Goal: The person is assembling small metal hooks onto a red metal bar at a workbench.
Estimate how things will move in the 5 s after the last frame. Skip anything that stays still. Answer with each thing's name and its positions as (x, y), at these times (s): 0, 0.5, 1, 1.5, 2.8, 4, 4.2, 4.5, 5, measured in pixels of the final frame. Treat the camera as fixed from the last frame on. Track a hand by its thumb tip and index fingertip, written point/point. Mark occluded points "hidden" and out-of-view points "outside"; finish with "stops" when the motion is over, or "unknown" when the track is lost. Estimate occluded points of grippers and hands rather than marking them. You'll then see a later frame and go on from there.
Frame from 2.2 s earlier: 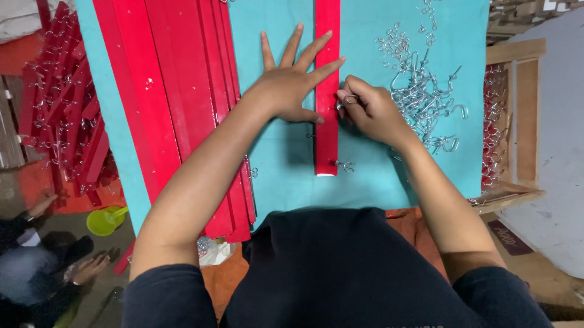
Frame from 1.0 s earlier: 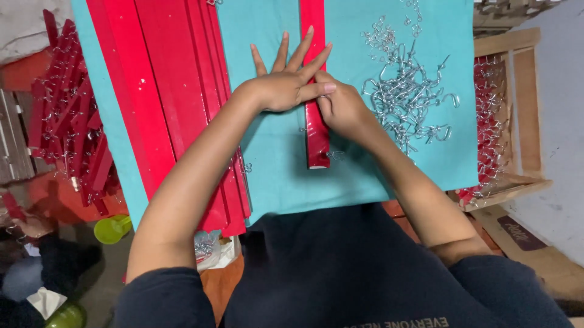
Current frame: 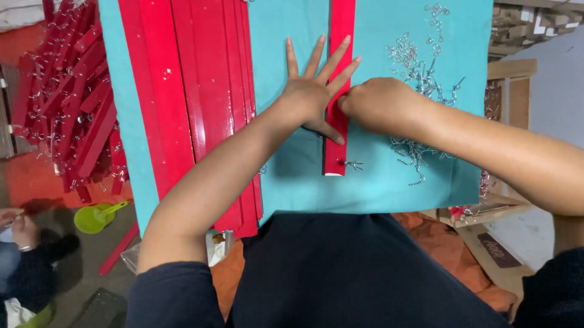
silver metal hook: hidden hidden hidden hidden (363, 55) (353, 60) (350, 62) (346, 67) (347, 55)
left hand: (340, 148)/(359, 59) (337, 146)/(356, 60) (337, 146)/(358, 59) (338, 151)/(360, 60) (336, 98)/(349, 31) (337, 105)/(343, 32) (337, 104)/(342, 32) (336, 103)/(344, 36) (339, 104)/(344, 37)
right hand: (355, 117)/(363, 116) (351, 119)/(353, 116) (346, 125)/(357, 117) (389, 99)/(382, 80) (348, 58)/(364, 69) (344, 56)/(356, 70) (343, 59)/(348, 71) (339, 66)/(345, 74) (345, 56)/(348, 65)

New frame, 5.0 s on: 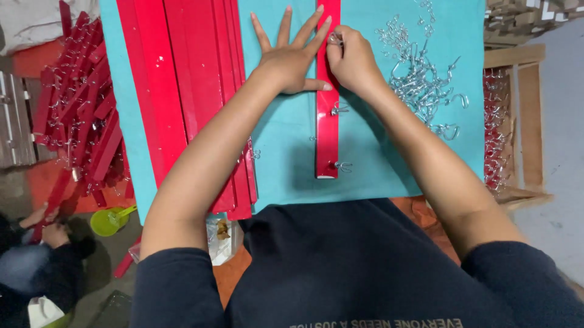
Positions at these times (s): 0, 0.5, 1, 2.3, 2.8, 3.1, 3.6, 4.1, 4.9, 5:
silver metal hook: (335, 39) (335, 61) stops
silver metal hook: hidden hidden (399, 34) outside outside (336, 0) (335, 1) stops
silver metal hook: hidden hidden (364, 88) (364, 88) (364, 88) (364, 88) (364, 88) (369, 54) outside outside
left hand: (329, 89)/(330, 21) (327, 101)/(329, 33) (331, 22)/(340, 13) (322, 50)/(318, 2) stops
right hand: (334, 41)/(337, 50) (386, 82)/(386, 68) (392, 32)/(402, 36) outside/(347, 14) outside/(346, 14) outside/(343, 14) (327, 16)/(346, 26) (370, 56)/(363, 54) outside outside

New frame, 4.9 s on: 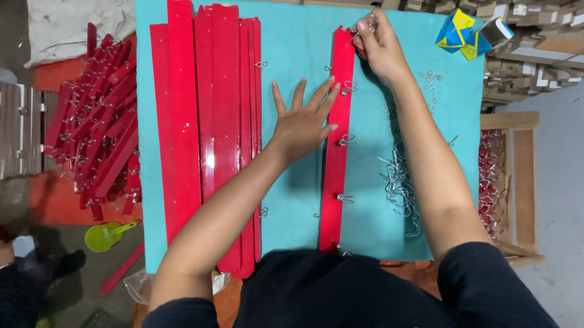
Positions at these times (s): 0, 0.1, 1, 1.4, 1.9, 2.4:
silver metal hook: (367, 26) (366, 25) (354, 29) (355, 22) (359, 21) (354, 36)
left hand: (336, 125)/(337, 86) (335, 125)/(337, 85) (336, 124)/(338, 85) (335, 125)/(337, 86) (337, 130)/(337, 87) (343, 138)/(337, 88)
right hand: (360, 23)/(363, 32) (360, 24)/(362, 32) (349, 30)/(356, 35) (351, 28)/(356, 30) (350, 35)/(358, 27) (357, 36)/(359, 37)

